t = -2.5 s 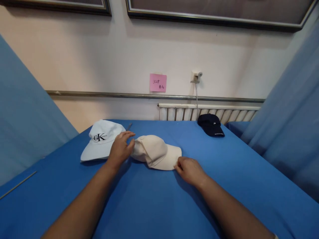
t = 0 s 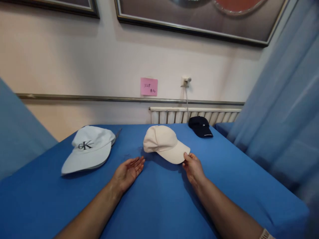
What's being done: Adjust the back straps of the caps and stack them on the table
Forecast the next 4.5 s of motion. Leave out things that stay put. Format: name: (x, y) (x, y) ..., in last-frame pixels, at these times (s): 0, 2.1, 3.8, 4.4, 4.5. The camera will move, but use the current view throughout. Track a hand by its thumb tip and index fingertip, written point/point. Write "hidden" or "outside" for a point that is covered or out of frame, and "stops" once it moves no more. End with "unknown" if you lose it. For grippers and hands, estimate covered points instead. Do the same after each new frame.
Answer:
beige baseball cap: (165, 144) (224, 150) stops
white cap with CK logo: (90, 148) (90, 148) (154, 136) (159, 151) (160, 151)
left hand: (137, 161)/(138, 157) (148, 166)/(149, 164) (129, 156)/(130, 146) (139, 147)/(139, 143) (141, 149)/(143, 148)
right hand: (185, 152)/(186, 154) (195, 166)/(196, 159) (180, 147)/(174, 150) (177, 152)/(177, 150) (177, 151)/(177, 149)

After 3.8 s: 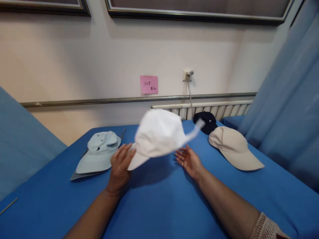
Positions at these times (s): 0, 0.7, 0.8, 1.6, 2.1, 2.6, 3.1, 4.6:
white cap with CK logo: (157, 136) (164, 151) (164, 151) (162, 149) (162, 150) (162, 150) (162, 150) (159, 152)
left hand: (132, 160)/(133, 149) (143, 148)/(142, 144) (145, 150)/(147, 149) (152, 158)/(152, 155) (172, 179)/(174, 180) (166, 169)/(164, 174) stops
right hand: (185, 146)/(178, 150) (182, 151)/(182, 149) (182, 151)/(182, 148) (179, 162)/(175, 160) (180, 169)/(174, 165) (177, 170)/(176, 167) (180, 170)/(176, 169) (175, 169)/(171, 165)

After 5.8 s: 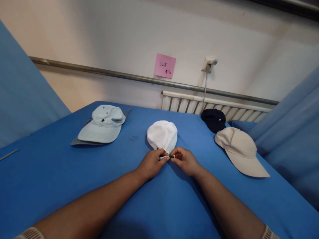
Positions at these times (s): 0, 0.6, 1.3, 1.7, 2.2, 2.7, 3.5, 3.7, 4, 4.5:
left hand: (169, 158)/(169, 160) (163, 155)/(165, 156) (171, 159)/(168, 155) (169, 156)/(165, 154) (169, 155)/(163, 155) (169, 154)/(164, 155) (169, 152)/(167, 152) (170, 154)/(168, 154) (169, 153)/(168, 155) (157, 148)/(157, 147)
right hand: (171, 160)/(172, 158) (175, 152)/(175, 154) (171, 152)/(171, 154) (168, 155)/(169, 156) (168, 156)/(168, 156) (169, 155)/(169, 158) (172, 149)/(168, 153) (170, 153)/(171, 154) (169, 155)/(167, 153) (171, 152)/(173, 153)

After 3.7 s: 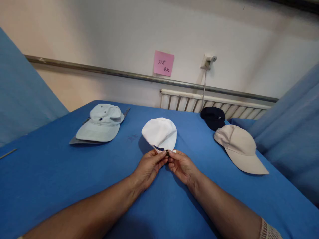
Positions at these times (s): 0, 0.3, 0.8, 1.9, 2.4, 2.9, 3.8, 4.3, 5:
white cap with CK logo: (159, 134) (160, 134) (162, 133) (160, 134) (160, 133) (160, 133) (160, 134) (161, 133) (166, 134)
left hand: (169, 152)/(167, 153) (167, 152)/(166, 153) (156, 147)/(156, 145) (165, 151)/(163, 151) (164, 151)/(163, 151) (166, 152)/(163, 151) (169, 152)/(166, 154) (167, 153)/(165, 151) (155, 144)/(158, 140)
right hand: (168, 151)/(169, 152) (167, 153)/(166, 151) (170, 150)/(172, 151) (166, 153)/(165, 154) (166, 152)/(165, 154) (168, 150)/(167, 155) (169, 147)/(166, 156) (168, 150)/(167, 153) (178, 146)/(179, 143)

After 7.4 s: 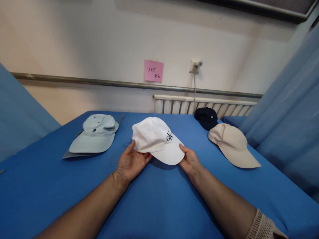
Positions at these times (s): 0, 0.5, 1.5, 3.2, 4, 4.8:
white cap with CK logo: (157, 140) (153, 141) (183, 112) (188, 118) stops
light blue baseball cap: (95, 133) (95, 133) (95, 133) (95, 133) (93, 135) (151, 134)
left hand: (138, 141)/(144, 136) (147, 144)/(151, 135) (155, 153)/(157, 152) (139, 148)/(138, 147) (95, 143)/(66, 145) (125, 137)/(121, 133)
right hand: (178, 145)/(175, 141) (174, 148)/(170, 145) (186, 127)/(190, 130) unknown

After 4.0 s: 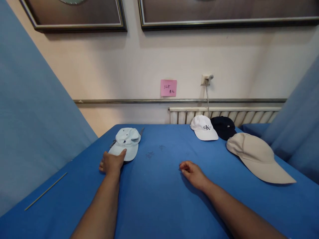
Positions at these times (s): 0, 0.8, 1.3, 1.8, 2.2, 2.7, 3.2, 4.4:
light blue baseball cap: (125, 143) (172, 142) (175, 164) (189, 156) (189, 155) (178, 151) (176, 154) (177, 151)
left hand: (127, 150)/(108, 151) (153, 146)/(149, 142) (157, 150)/(155, 148) (167, 140)/(163, 134) (184, 160)/(189, 161) (166, 151)/(166, 144) (159, 149)/(156, 143) (184, 179)/(186, 179)

